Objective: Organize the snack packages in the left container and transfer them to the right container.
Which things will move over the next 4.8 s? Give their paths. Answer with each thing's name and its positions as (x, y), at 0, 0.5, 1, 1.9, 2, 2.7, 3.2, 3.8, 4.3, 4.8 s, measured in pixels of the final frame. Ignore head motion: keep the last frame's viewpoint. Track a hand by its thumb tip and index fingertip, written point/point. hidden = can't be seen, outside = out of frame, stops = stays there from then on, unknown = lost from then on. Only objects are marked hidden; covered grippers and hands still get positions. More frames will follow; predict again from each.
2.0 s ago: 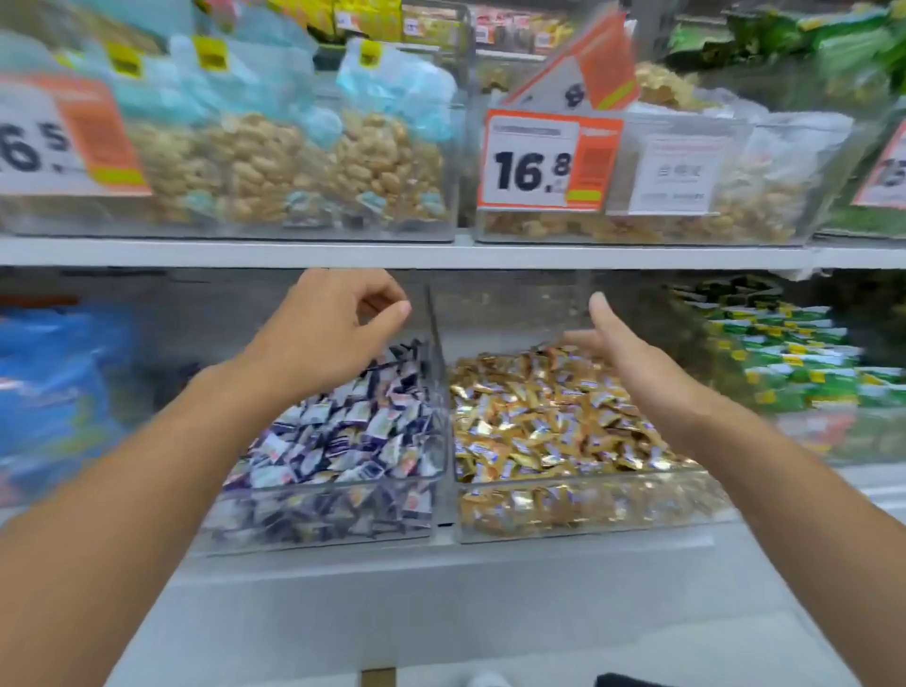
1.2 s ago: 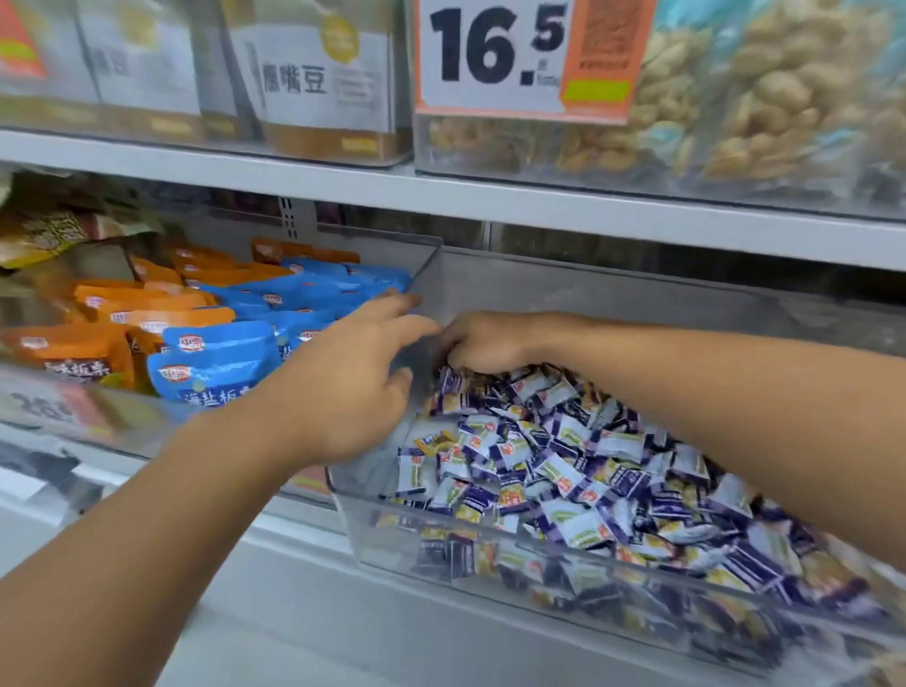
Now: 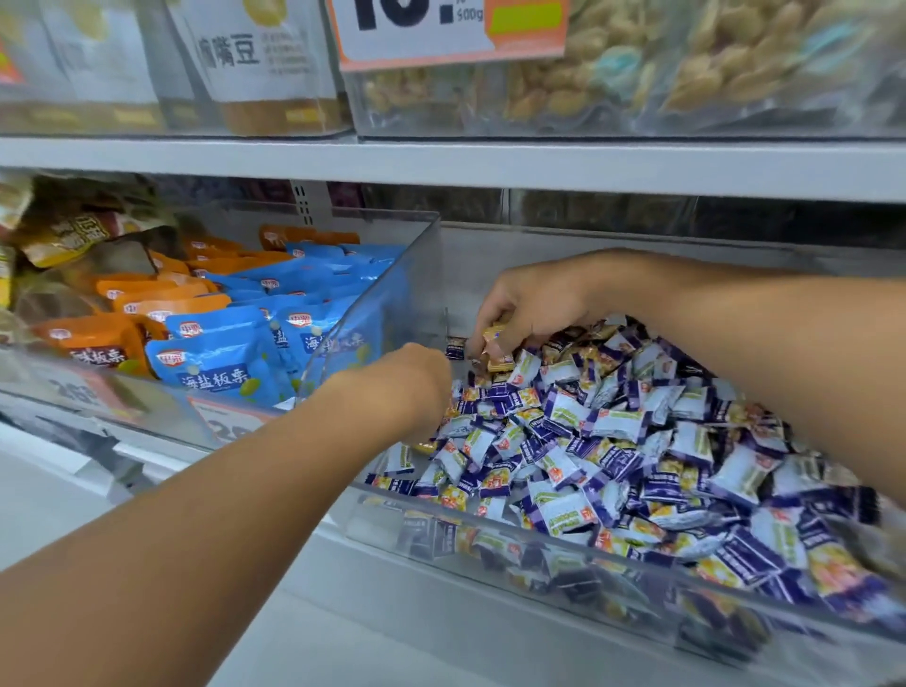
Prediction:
bunch of gold-wrapped candies: (494, 340) (530, 331) hidden hidden hidden (520, 341) outside hidden hidden hidden
bunch of gold-wrapped candies: hidden (452, 381) hidden hidden hidden (454, 365) (789, 397) hidden hidden hidden
left hand: (423, 403)/(422, 394) (455, 382)/(441, 392) (403, 358)/(424, 351) (438, 386)/(447, 377) (427, 390)/(456, 378) (464, 355)/(451, 367) (804, 360)/(792, 376) outside (531, 323)/(516, 319) (393, 334)/(447, 325)
right hand: (492, 354)/(475, 354) (505, 337)/(494, 347) (458, 415)/(454, 399) (478, 368)/(482, 348) (481, 367)/(491, 354) (491, 334)/(498, 344) outside outside (793, 508)/(748, 478) (427, 456)/(439, 425)

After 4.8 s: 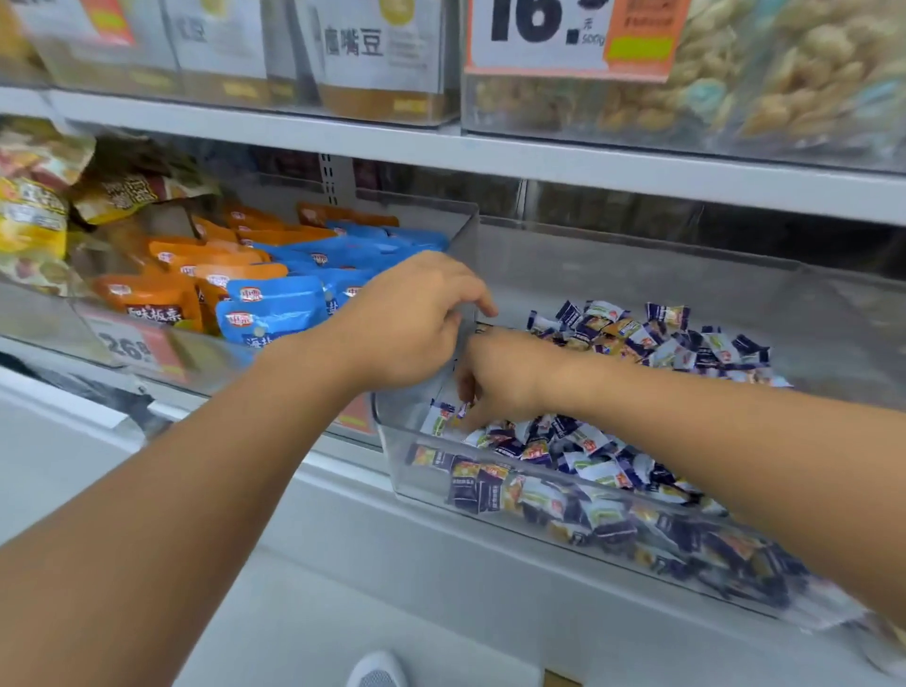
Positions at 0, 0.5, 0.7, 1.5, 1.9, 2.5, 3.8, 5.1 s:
left hand: (442, 312)/(489, 307) (422, 321)/(468, 292) (432, 325)/(457, 299) (697, 348)/(703, 347) (497, 307)/(533, 300) (483, 341)/(481, 325) (509, 324)/(486, 342) (516, 363)/(496, 358)
right hand: (458, 426)/(467, 400) (456, 424)/(478, 412) (471, 398)/(483, 399) outside (588, 312)/(602, 309) (590, 292)/(597, 308) (522, 339)/(518, 343) (633, 348)/(662, 351)

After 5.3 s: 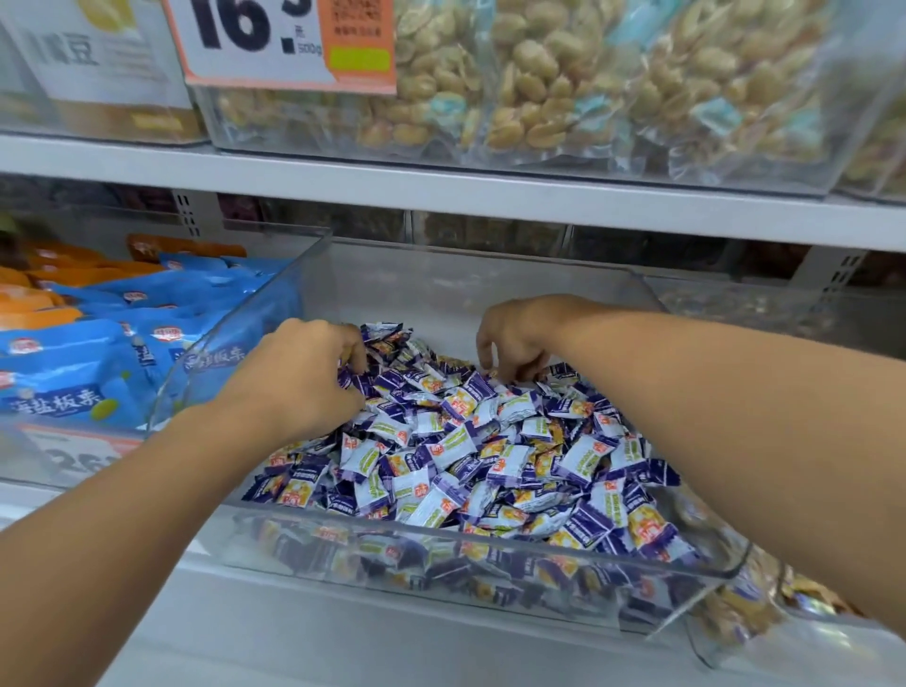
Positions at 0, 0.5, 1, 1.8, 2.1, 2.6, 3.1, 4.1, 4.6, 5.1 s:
bunch of gold-wrapped candies: hidden (351, 345) (362, 344) (383, 374) (398, 376) (330, 351) (377, 372) (406, 402) (388, 392) (371, 383)
left hand: (357, 393)/(360, 377) (370, 283)/(380, 325) (373, 349)/(392, 341) (397, 350)/(415, 344) (410, 356)/(433, 353) (357, 351)/(365, 358) (410, 371)/(420, 384) (462, 462)/(440, 429) (391, 420)/(372, 408) (383, 361)/(425, 364)
right hand: (506, 381)/(494, 369) (390, 314)/(381, 309) (469, 351)/(459, 362) (521, 360)/(536, 359) (484, 338)/(528, 386) (418, 288)/(412, 315) (450, 317)/(465, 362) (450, 376)/(418, 387) (516, 416)/(511, 414) (497, 417)/(510, 414)

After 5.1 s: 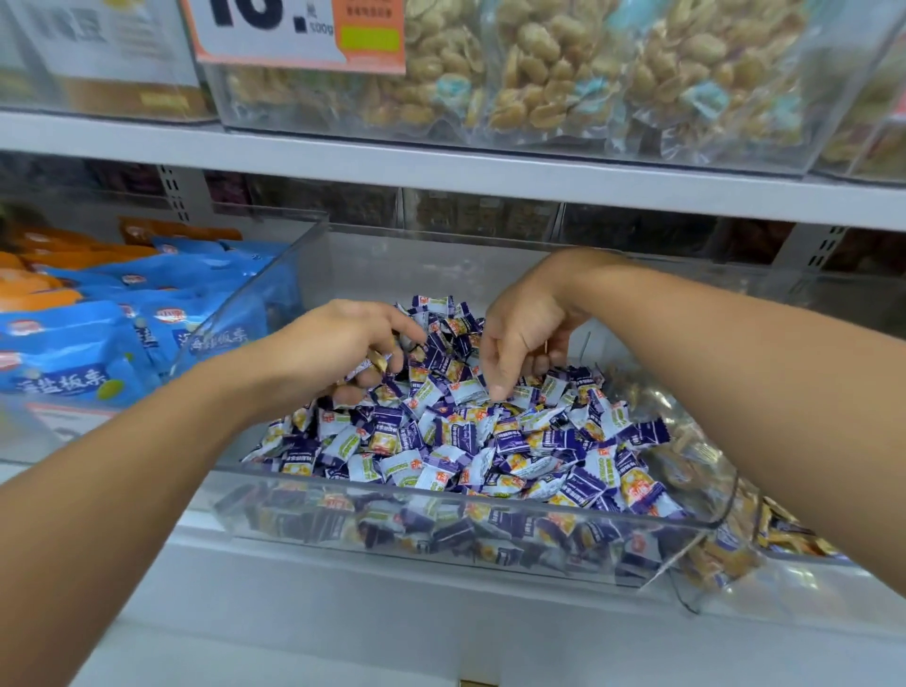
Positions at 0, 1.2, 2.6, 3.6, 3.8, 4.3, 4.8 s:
left hand: (382, 343)/(424, 345) (794, 273)/(794, 323) (504, 421)/(491, 368) (478, 478)/(487, 396) (418, 448)/(438, 413) (407, 406)/(410, 399) (490, 404)/(492, 387)
right hand: (494, 397)/(506, 394) outside (507, 396)/(545, 398) (560, 430)/(525, 431) (586, 398)/(558, 383) (521, 390)/(505, 372) (546, 383)/(546, 373)

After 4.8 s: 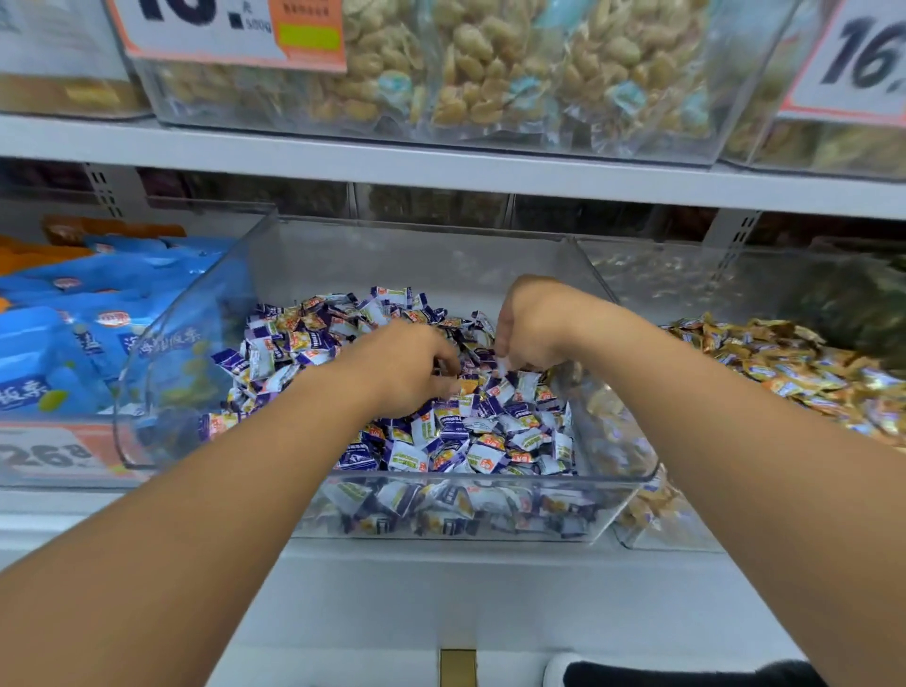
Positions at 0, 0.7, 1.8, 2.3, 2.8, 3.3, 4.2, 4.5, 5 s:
gold-wrapped candy: hidden hidden (509, 336) (739, 284) hidden hidden hidden hidden hidden
gold-wrapped candy: hidden hidden (585, 328) (779, 307) hidden hidden hidden hidden hidden
left hand: (461, 386)/(462, 369) (418, 346)/(396, 352) (522, 366)/(541, 314) (746, 304)/(695, 343) (525, 481)/(536, 441) (464, 401)/(447, 395) (446, 417)/(455, 382) (455, 424)/(468, 381) (444, 430)/(457, 396)
right hand: (512, 362)/(511, 352) (474, 413)/(480, 387) (580, 358)/(567, 371) (806, 306)/(808, 303) (634, 402)/(598, 423) (546, 340)/(507, 378) (562, 462)/(535, 476) (560, 397)/(520, 422) (563, 376)/(542, 377)

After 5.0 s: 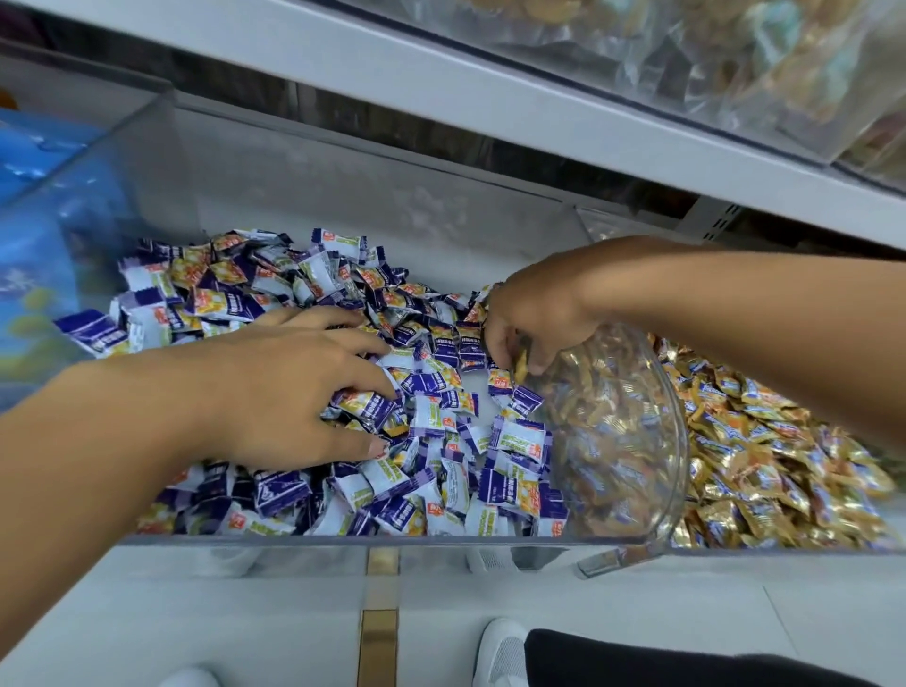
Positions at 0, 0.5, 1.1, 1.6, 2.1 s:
gold-wrapped candy: (520, 365) (536, 408) (677, 384) hidden hidden
left hand: (394, 443)/(410, 389) (453, 454)/(447, 402) (432, 425)/(448, 411) (452, 432)/(437, 370) (416, 416)/(394, 381)
right hand: (533, 371)/(507, 367) (543, 418)/(512, 388) (667, 395)/(632, 380) (648, 391)/(606, 377) (543, 277)/(522, 290)

